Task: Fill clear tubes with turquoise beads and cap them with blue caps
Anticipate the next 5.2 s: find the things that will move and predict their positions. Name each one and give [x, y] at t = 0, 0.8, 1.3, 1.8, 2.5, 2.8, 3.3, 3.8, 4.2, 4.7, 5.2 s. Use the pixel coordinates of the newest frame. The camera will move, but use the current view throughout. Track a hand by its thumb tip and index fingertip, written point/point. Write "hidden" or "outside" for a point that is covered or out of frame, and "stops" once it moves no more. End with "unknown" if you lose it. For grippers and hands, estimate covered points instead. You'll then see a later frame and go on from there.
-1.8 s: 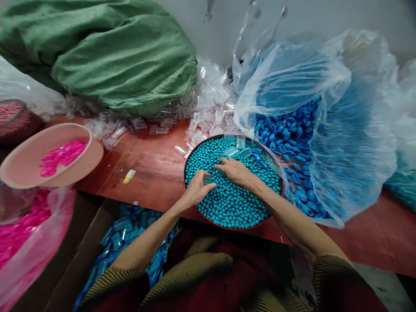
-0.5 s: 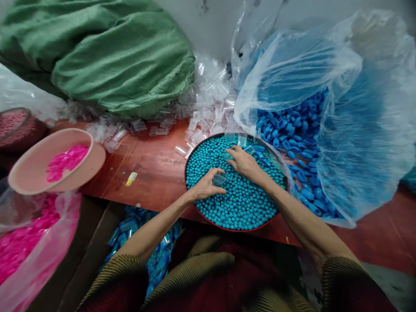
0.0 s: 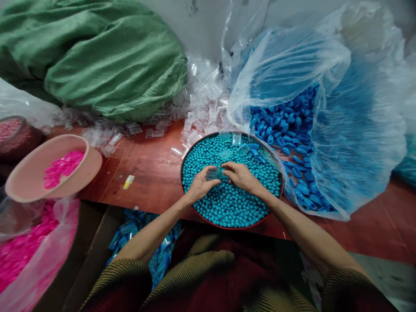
left hand: [220, 181]/[217, 168] [223, 192]/[213, 178] [223, 198]/[219, 171] [221, 191]/[218, 174] [225, 194]/[223, 169] [224, 188]/[220, 167] [226, 192]/[225, 162] [229, 186]/[229, 165] [199, 178]/[199, 158] [207, 182]/[210, 162] [224, 178]/[218, 156]
right hand: [223, 171]/[218, 169] [225, 175]/[219, 168] [223, 174]/[216, 172] [222, 166]/[216, 163] [241, 153]/[237, 153] [227, 168]/[224, 168] [231, 170]/[225, 164] [221, 164]/[216, 156] [201, 158]/[200, 154] [220, 153]/[221, 161] [224, 151]/[218, 156]

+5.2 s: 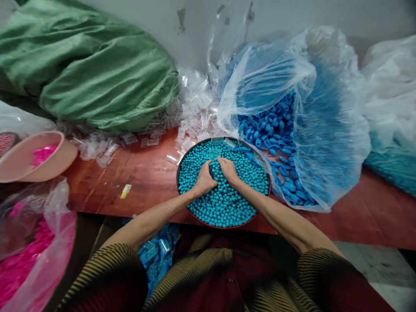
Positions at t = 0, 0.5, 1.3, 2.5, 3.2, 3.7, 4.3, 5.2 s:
blue cap: hidden hidden hidden [228, 164] [228, 169] [214, 172] [217, 170] [215, 175]
left hand: [218, 181]/[212, 161] [223, 181]/[213, 161] [220, 178]/[213, 158] [214, 179]/[215, 175] [213, 179]/[212, 174] [213, 180]/[214, 175] [213, 181]/[213, 168] [216, 183]/[213, 167]
right hand: [217, 155]/[212, 160] [230, 159]/[227, 157] [212, 171]/[208, 164] [244, 166]/[230, 162] [232, 171]/[232, 170] [218, 176]/[213, 169] [220, 172]/[217, 171] [218, 176]/[217, 178]

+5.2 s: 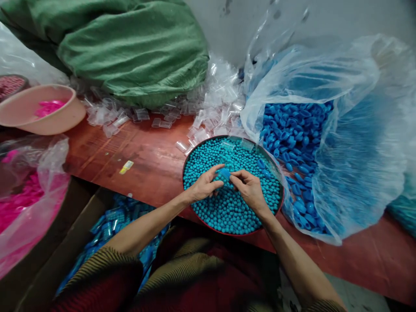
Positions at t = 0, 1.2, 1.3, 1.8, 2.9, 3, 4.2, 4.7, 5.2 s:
clear bead tube: [221, 176] [223, 184] [222, 185] [200, 178] [159, 171] stops
blue cap: [226, 174] [227, 179] [226, 179] [204, 176] [161, 163] stops
blue cap: hidden hidden hidden hidden [243, 175] [246, 174] [230, 169] [230, 175] [231, 176]
left hand: [226, 183]/[225, 166] [226, 187]/[230, 171] [226, 188]/[229, 172] [204, 180]/[204, 172] [228, 177]/[227, 172] [229, 178]/[228, 174] [230, 177]/[230, 169] [229, 179]/[232, 171] [230, 180]/[232, 168]
right hand: [230, 176]/[228, 179] [215, 198]/[225, 170] [214, 197]/[225, 171] [204, 200]/[210, 175] [241, 178]/[241, 172] [243, 176]/[244, 170] [234, 172]/[232, 174] [234, 180]/[230, 180] [238, 172]/[237, 164]

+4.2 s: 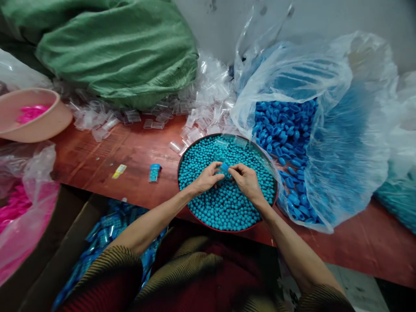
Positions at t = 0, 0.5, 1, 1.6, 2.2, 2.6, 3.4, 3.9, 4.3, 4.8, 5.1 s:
clear bead tube: [220, 171] [220, 175] [221, 174] [221, 182] [167, 171] [161, 172] stops
blue cap: [225, 167] [225, 173] [225, 173] [223, 175] [172, 168] [162, 165] stops
left hand: [225, 175]/[224, 167] [224, 177]/[226, 169] [224, 178]/[226, 166] [225, 177]/[226, 172] [172, 169]/[173, 161] [219, 171]/[222, 163] [223, 173]/[222, 169] [222, 170]/[220, 168] [222, 171]/[224, 168] stops
right hand: [228, 169]/[226, 172] [229, 177]/[225, 178] [231, 169]/[231, 161] [211, 191]/[223, 168] [229, 173]/[229, 164] [226, 169]/[223, 163] [289, 185]/[299, 182] [281, 127]/[281, 120] [269, 133]/[267, 135] [260, 147]/[255, 145] [254, 151]/[255, 149]

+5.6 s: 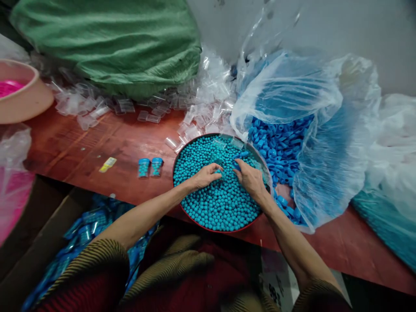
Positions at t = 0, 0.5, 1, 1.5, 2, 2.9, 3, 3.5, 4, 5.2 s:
clear bead tube: [218, 172] [218, 170] [215, 172] [214, 176] [213, 181] [127, 178] stops
blue cap: [237, 166] [223, 168] [220, 171] [220, 175] [216, 174] [135, 173] stops
blue cap: hidden hidden hidden hidden hidden hidden hidden hidden [229, 161] [223, 169]
left hand: [223, 176]/[223, 172] [224, 174]/[225, 165] [220, 177]/[223, 163] [217, 179]/[219, 171] [218, 179]/[222, 167] [182, 164]/[183, 160] [203, 164]/[203, 160] [222, 168]/[221, 164] [220, 165]/[220, 165] [223, 174]/[225, 161]
right hand: [235, 170]/[233, 162] [227, 174]/[223, 168] [226, 175]/[222, 176] [226, 180]/[222, 172] [207, 192]/[217, 165] [241, 154]/[246, 155] [240, 151]/[248, 153] [238, 165]/[239, 165] [229, 163]/[227, 155] [228, 174]/[225, 173]

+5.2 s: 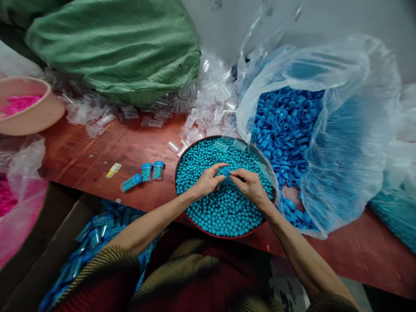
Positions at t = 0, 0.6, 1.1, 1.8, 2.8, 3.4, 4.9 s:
clear bead tube: [221, 173] [221, 175] [220, 176] [220, 186] [165, 163] stops
blue cap: [226, 172] [227, 173] [225, 176] [222, 180] [167, 157] stops
clear bead tube: hidden hidden hidden hidden hidden [222, 160] [221, 170]
blue cap: hidden hidden hidden hidden hidden [247, 163] [226, 167]
left hand: [225, 177]/[228, 164] [225, 179]/[228, 165] [225, 180]/[226, 172] [225, 184]/[226, 177] [207, 161]/[207, 154] [222, 167]/[224, 158] [226, 175]/[229, 160]
right hand: [231, 177]/[227, 176] [233, 177]/[228, 176] [231, 183]/[227, 178] [211, 195]/[221, 173] [256, 141]/[260, 132] [253, 169]/[245, 166] [230, 168]/[225, 164]

